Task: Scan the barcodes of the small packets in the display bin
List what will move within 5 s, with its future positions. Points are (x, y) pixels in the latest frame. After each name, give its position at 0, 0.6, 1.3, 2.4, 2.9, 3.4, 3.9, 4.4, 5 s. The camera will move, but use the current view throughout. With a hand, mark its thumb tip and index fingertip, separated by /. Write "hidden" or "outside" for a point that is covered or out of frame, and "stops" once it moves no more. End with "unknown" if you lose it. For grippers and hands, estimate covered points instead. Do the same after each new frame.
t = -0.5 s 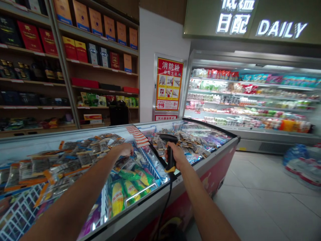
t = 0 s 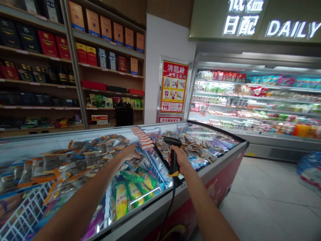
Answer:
black and yellow barcode scanner: (174, 154) (176, 155) (180, 151) (187, 149) (192, 151) (179, 153) (180, 154) (180, 154) (185, 151)
small clear snack packet with blue trim: (134, 159) (158, 141) (163, 139) hidden (167, 144) hidden hidden hidden hidden
left hand: (138, 157)/(139, 150) (157, 139)/(155, 132) (161, 138)/(158, 129) unknown
right hand: (171, 145)/(171, 150) (174, 144)/(173, 150) (178, 142)/(175, 146) (184, 141)/(184, 147) (190, 142)/(188, 147) (177, 144)/(176, 148) (178, 146)/(177, 151) (178, 143)/(176, 148) (183, 141)/(181, 146)

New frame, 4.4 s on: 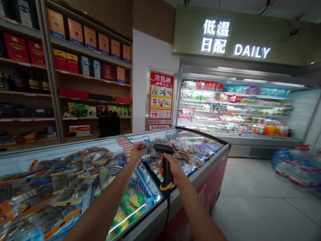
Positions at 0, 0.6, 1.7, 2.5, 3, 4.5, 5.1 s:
black and yellow barcode scanner: (166, 164) (171, 160) (170, 163) (165, 165) (165, 166) (177, 161) (178, 162)
small clear snack packet with blue trim: hidden hidden hidden (120, 167) (136, 149) (154, 143) hidden
left hand: (148, 149)/(145, 146) (152, 147)/(150, 144) (132, 154)/(132, 149) (124, 161)/(127, 159) (138, 145)/(135, 145) (153, 141)/(151, 137) (148, 147)/(149, 141)
right hand: (164, 153)/(162, 158) (169, 151)/(167, 156) (169, 154)/(167, 159) (163, 155)/(161, 160) (163, 156)/(161, 161) (175, 153)/(174, 157) (175, 154)/(174, 158)

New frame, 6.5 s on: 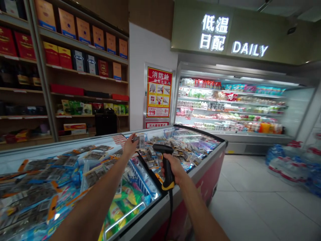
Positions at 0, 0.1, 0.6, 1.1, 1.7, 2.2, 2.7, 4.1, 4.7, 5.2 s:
black and yellow barcode scanner: (166, 164) (167, 165) (176, 160) (181, 161) (170, 163) (161, 159) (169, 164) (179, 160) (162, 166) (157, 170)
small clear packet of dark snacks: (140, 141) (142, 141) (150, 141) (167, 148) hidden hidden hidden hidden hidden hidden
small clear snack packet with orange trim: hidden hidden hidden hidden (124, 154) (124, 143) (146, 138) (158, 142) hidden hidden
left hand: (137, 141)/(135, 134) (140, 139)/(138, 133) (148, 141)/(145, 133) (166, 154)/(166, 142) (121, 156)/(119, 155) (125, 147)/(123, 142) (145, 142)/(143, 138) (157, 147)/(160, 141) (128, 160)/(132, 156) (117, 183)/(124, 167)
right hand: (164, 153)/(162, 158) (164, 154)/(162, 159) (173, 151)/(172, 156) (180, 152)/(178, 157) (168, 154)/(166, 158) (160, 149)/(157, 154) (167, 153)/(164, 158) (178, 151)/(176, 156) (160, 157)/(159, 162) (154, 159)/(153, 164)

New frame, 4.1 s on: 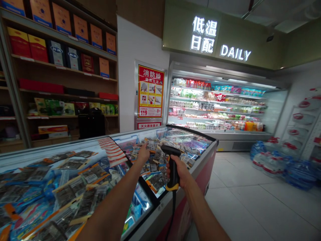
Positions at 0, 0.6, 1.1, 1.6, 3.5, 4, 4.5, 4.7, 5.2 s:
black and yellow barcode scanner: (173, 165) (153, 173) (147, 179) (156, 171) (159, 163) (150, 169) (144, 175) (146, 172) (160, 166)
small clear snack packet with orange trim: hidden hidden (104, 190) (124, 154) hidden hidden hidden hidden hidden
small clear snack packet with orange trim: hidden hidden hidden hidden hidden (94, 173) (116, 160) (125, 154) (135, 154)
left hand: (149, 150)/(151, 144) (115, 168)/(119, 162) (99, 197)/(109, 176) (128, 152)/(124, 150) unknown
right hand: (171, 154)/(168, 160) (151, 162)/(149, 168) (144, 166)/(142, 172) (155, 159)/(152, 165) (158, 153)/(156, 159) (150, 158)/(146, 164) (141, 162)/(140, 169) (142, 160)/(141, 167) (158, 156)/(156, 161)

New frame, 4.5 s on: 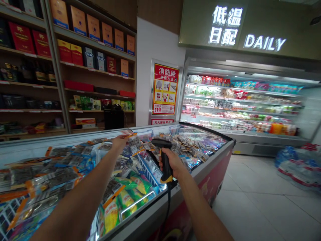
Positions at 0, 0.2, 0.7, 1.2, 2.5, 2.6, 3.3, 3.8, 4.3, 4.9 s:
black and yellow barcode scanner: (165, 158) (166, 156) (178, 153) (187, 154) (164, 160) (164, 162) (171, 159) (183, 152) (184, 154) (155, 150)
small clear snack packet with orange trim: (139, 146) (146, 142) (154, 143) (166, 153) hidden hidden hidden hidden hidden hidden
small clear snack packet with orange trim: hidden hidden hidden hidden hidden hidden (148, 137) (157, 135) hidden hidden
right hand: (162, 148)/(161, 154) (163, 146)/(162, 152) (176, 144)/(174, 149) (185, 146)/(183, 150) (161, 151)/(160, 157) (161, 151)/(160, 157) (168, 150)/(168, 154) (181, 144)/(179, 148) (182, 146)/(181, 150) (154, 141)/(152, 148)

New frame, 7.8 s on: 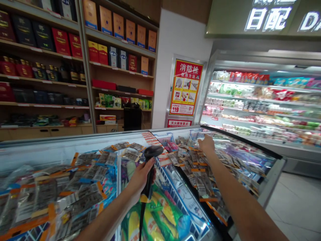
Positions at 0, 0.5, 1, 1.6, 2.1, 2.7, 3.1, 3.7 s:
black and yellow barcode scanner: (149, 170) (123, 162) (139, 170) (151, 180) (153, 180) (156, 174) (146, 177) (140, 168)
small clear snack packet with orange trim: hidden (140, 167) (154, 167) (184, 148) (184, 148) (186, 146) hidden hidden
small clear snack packet with yellow-orange trim: hidden hidden (158, 193) (158, 193) (158, 193) (158, 193) (158, 193) (151, 180)
left hand: (156, 158)/(155, 169) (128, 150)/(130, 161) (146, 157)/(147, 168) (157, 166)/(158, 177) (159, 165)/(161, 172) (159, 159)/(162, 169) (153, 161)/(154, 171) (146, 154)/(148, 160)
right hand: (198, 139)/(198, 135) (131, 155)/(134, 149) (155, 165)/(157, 164) (185, 150)/(186, 144) (185, 150)/(185, 145) (189, 148)/(189, 142) unknown

